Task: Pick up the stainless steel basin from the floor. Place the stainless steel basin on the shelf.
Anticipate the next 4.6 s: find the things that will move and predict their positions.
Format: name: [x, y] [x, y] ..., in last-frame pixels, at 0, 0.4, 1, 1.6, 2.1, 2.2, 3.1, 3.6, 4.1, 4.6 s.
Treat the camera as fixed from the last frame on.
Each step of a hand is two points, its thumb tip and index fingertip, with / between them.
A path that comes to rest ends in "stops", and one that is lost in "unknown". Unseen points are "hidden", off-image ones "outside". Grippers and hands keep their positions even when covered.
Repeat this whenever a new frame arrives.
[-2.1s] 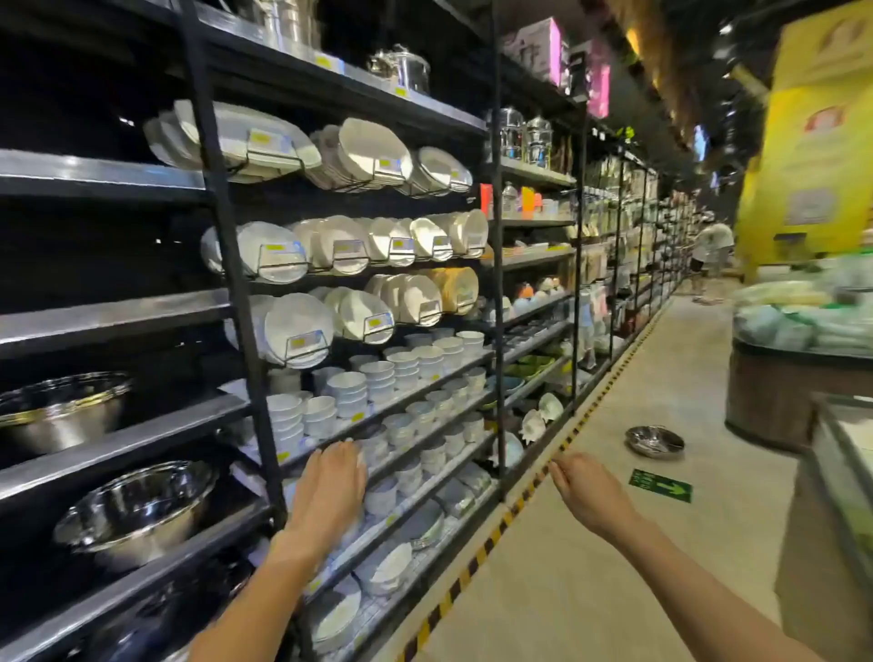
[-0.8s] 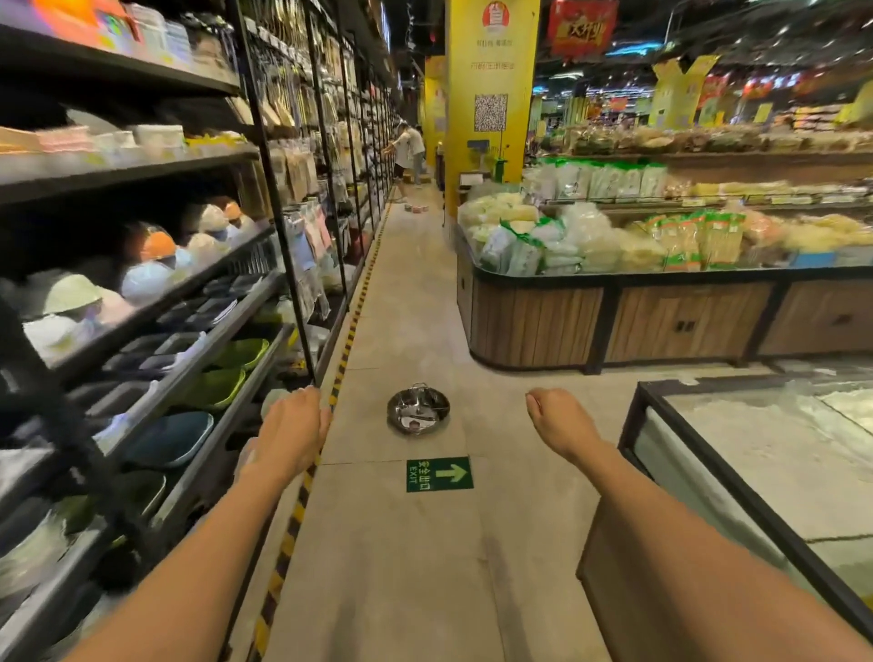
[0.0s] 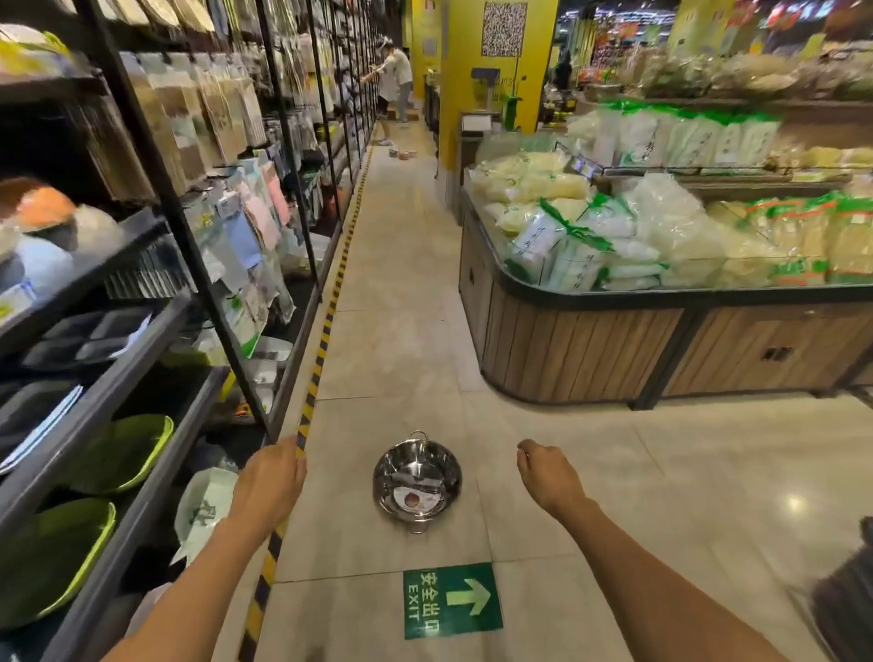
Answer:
stainless steel divided basin with two handles: [417, 480] [417, 480] [415, 486] [416, 487] [414, 483] [412, 473] [323, 362] [230, 579] hidden hidden
left hand: [301, 451]/[296, 451] [340, 393]/[336, 387] [377, 476]/[371, 466] [378, 481]/[375, 465] [376, 479]/[377, 462] [374, 470]/[373, 453] [249, 400]/[226, 377] outside unknown
right hand: [524, 451]/[523, 456] [476, 402]/[477, 410] [453, 472]/[457, 467] [454, 480]/[456, 466] [444, 472]/[452, 459] [443, 461]/[452, 449] [376, 319]/[359, 298] [279, 454]/[227, 439] unknown

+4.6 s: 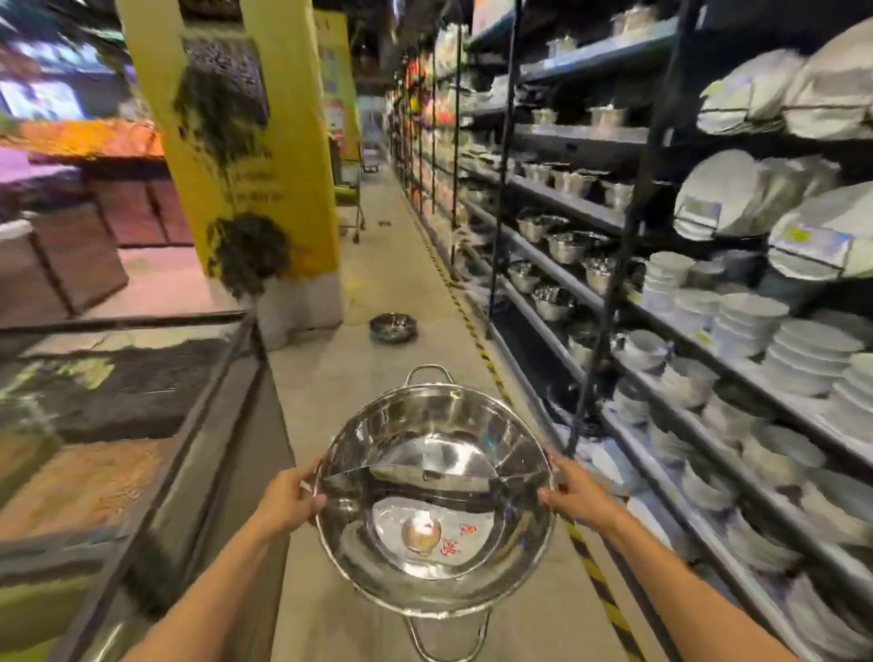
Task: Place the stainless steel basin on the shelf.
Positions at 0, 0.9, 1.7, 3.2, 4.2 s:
stainless steel divided basin with two handles: [435, 500] [352, 270] [399, 238] [510, 337] [548, 365]
left hand: [335, 497]/[331, 459] [308, 307]/[307, 300] [380, 248]/[389, 243] [500, 330]/[508, 330] [536, 348]/[543, 346]
right hand: [538, 492]/[537, 443] [399, 282]/[411, 286] [426, 255]/[446, 261] [517, 358]/[531, 359] [559, 378]/[567, 379]

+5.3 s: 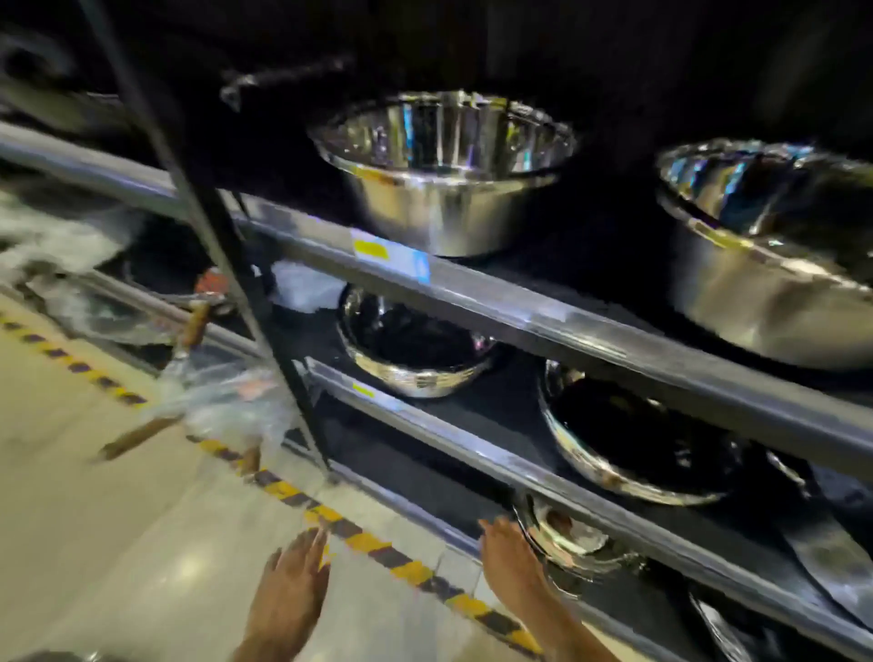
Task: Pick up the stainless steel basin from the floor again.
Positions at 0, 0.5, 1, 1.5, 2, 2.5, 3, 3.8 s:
left hand: [326, 558]/[318, 575] outside unknown
right hand: [479, 547]/[481, 525] outside outside outside outside/[57, 637] outside/[55, 659] [79, 659]/[59, 647] outside/[199, 594]

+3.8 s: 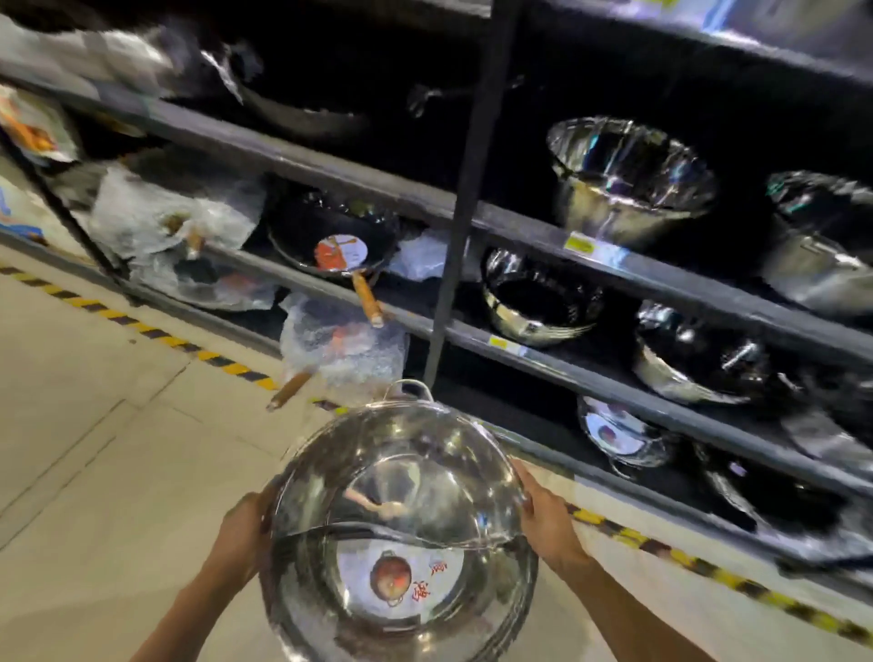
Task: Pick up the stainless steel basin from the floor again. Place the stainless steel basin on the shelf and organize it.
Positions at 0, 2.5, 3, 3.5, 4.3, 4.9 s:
larger stainless steel divided basin with two handles: [397, 539] [498, 380] [500, 382] [503, 382] stops
right hand: [520, 500]/[512, 459] [549, 402]/[556, 396] [553, 390]/[564, 387] [553, 373]/[554, 365] [546, 410]/[558, 393] [537, 416]/[560, 396]

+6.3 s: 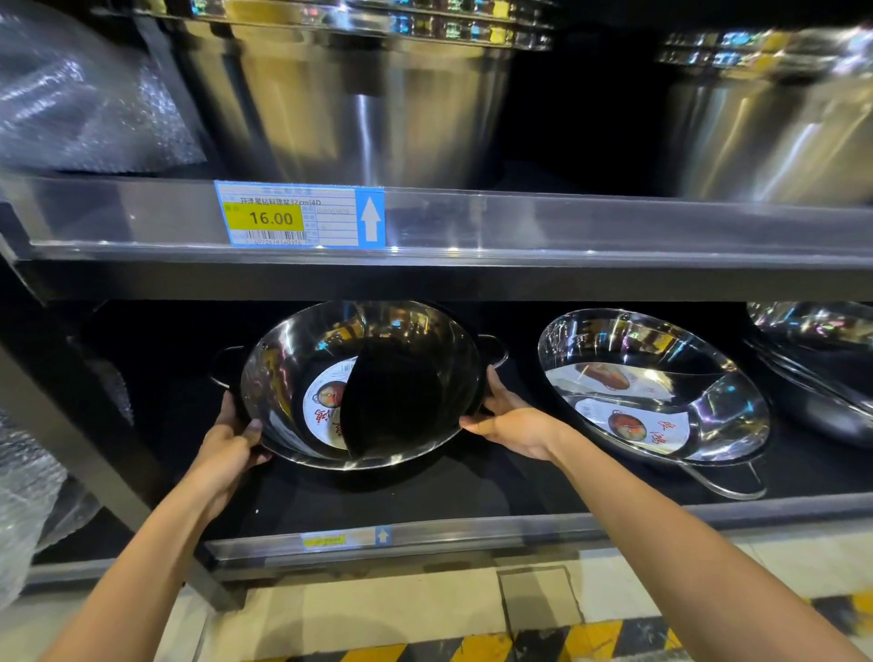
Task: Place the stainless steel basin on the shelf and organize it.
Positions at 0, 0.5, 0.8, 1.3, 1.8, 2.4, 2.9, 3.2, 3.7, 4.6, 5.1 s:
stainless steel divided basin with two handles: [653, 386] [653, 386] [653, 386] [643, 388] [652, 406] [640, 399] [639, 387] [646, 380] [635, 373] stops
left hand: [261, 423]/[229, 391] [568, 411]/[531, 397] [604, 433]/[553, 422] [619, 460]/[606, 445] [558, 374]/[533, 363] [567, 411]/[528, 373] [599, 448]/[562, 378] [616, 438]/[592, 379] [628, 431]/[560, 367] [629, 432]/[558, 367] [630, 425]/[546, 361]
right hand: [465, 427]/[487, 367] [763, 401]/[752, 380] [780, 439]/[799, 425] [755, 437]/[743, 413] [794, 458]/[826, 430] [755, 453]/[761, 414] [744, 462]/[748, 385] [731, 439]/[730, 386] [727, 421]/[721, 367] [739, 420]/[736, 366] [738, 421]/[740, 372]

